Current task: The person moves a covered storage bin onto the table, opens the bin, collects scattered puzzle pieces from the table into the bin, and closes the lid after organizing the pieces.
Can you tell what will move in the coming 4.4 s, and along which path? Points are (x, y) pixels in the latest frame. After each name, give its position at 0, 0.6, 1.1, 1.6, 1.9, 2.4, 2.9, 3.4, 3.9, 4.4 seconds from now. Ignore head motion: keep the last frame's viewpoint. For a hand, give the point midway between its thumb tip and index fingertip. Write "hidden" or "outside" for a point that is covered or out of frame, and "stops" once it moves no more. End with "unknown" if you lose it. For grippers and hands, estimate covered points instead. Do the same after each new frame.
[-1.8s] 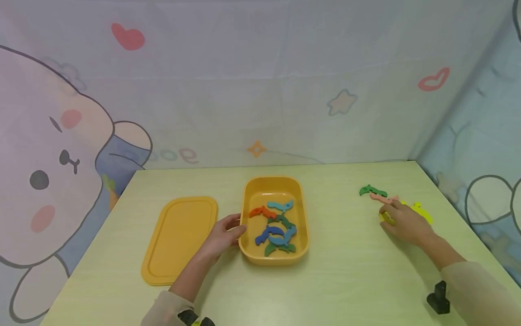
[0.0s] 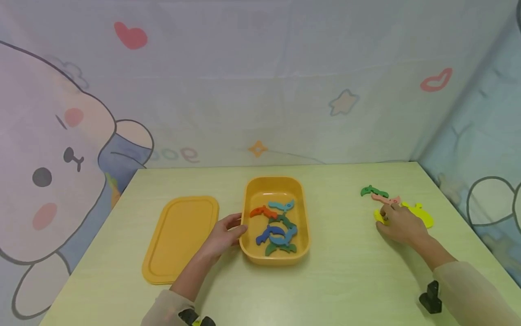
yellow seal-shaped puzzle piece: (381, 217) (378, 217) (372, 210) (364, 203) (357, 199) (342, 196) (323, 200) (304, 201) (289, 207) (278, 213)
right hand: (370, 216) (369, 215) (363, 209) (356, 203) (350, 199) (336, 196) (317, 199) (300, 200) (286, 206) (276, 211)

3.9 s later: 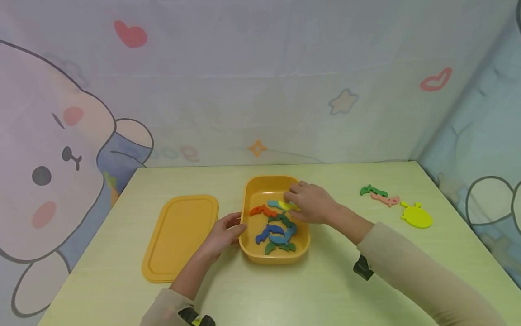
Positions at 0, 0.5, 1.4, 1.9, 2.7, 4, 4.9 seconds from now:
yellow seal-shaped puzzle piece: (288, 206) (278, 212) (272, 225) (277, 228) stops
right hand: (286, 205) (276, 210) (267, 216) (270, 212) (295, 192) (351, 184) (367, 193)

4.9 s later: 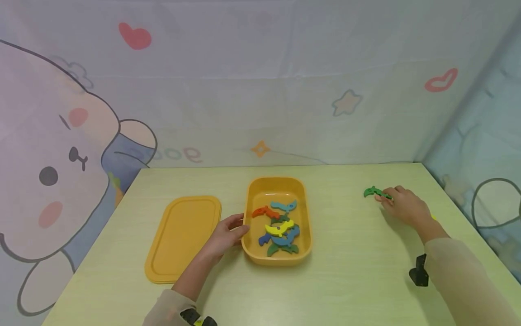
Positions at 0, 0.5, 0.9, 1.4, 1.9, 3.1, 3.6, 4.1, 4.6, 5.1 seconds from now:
pink puzzle piece: (381, 199) (380, 199) (379, 202) (378, 206) (377, 206) (371, 204) (354, 203) (338, 204) (323, 206) (308, 202)
right hand: (370, 195) (372, 200) (370, 201) (368, 204) (368, 203) (361, 203) (346, 201) (332, 202) (319, 204) (304, 200)

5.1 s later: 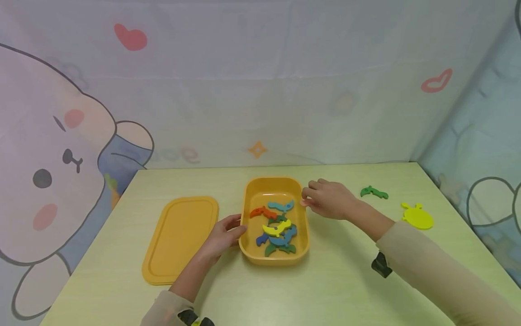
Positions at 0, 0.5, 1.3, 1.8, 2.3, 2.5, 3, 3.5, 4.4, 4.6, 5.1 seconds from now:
pink puzzle piece: (305, 203) (290, 207) (281, 213) (281, 215) (286, 214) stops
right hand: (301, 200) (287, 204) (276, 205) (273, 206) (273, 202) (278, 198) (298, 187) (319, 183) (356, 181) (360, 183) (362, 189)

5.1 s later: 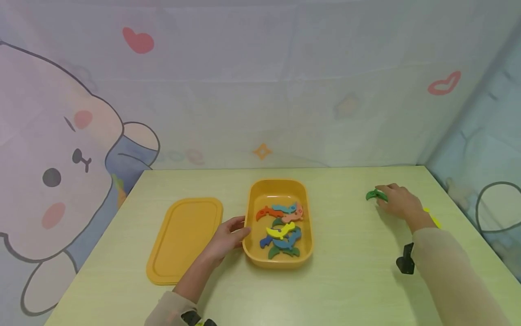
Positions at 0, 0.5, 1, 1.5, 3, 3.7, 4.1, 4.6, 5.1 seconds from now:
green puzzle piece: (378, 194) (373, 195) (372, 196) (374, 202) (367, 202) (351, 199) (340, 197) (324, 195) (309, 198)
right hand: (367, 192) (364, 194) (363, 195) (364, 199) (360, 199) (344, 197) (335, 194) (320, 192) (305, 195)

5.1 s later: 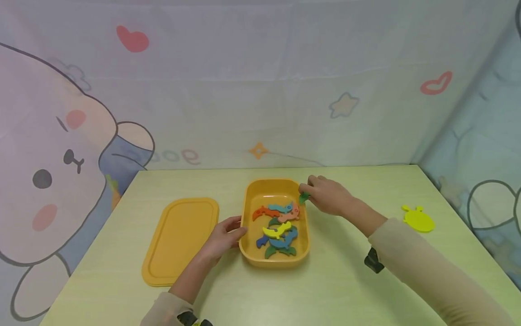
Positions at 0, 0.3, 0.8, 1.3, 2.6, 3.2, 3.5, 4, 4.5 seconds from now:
green puzzle piece: (304, 197) (293, 201) (282, 206) (269, 213) (261, 223) stops
right hand: (301, 195) (291, 197) (277, 208) (269, 210) (259, 213) (270, 211) (278, 211) (299, 205) (324, 203)

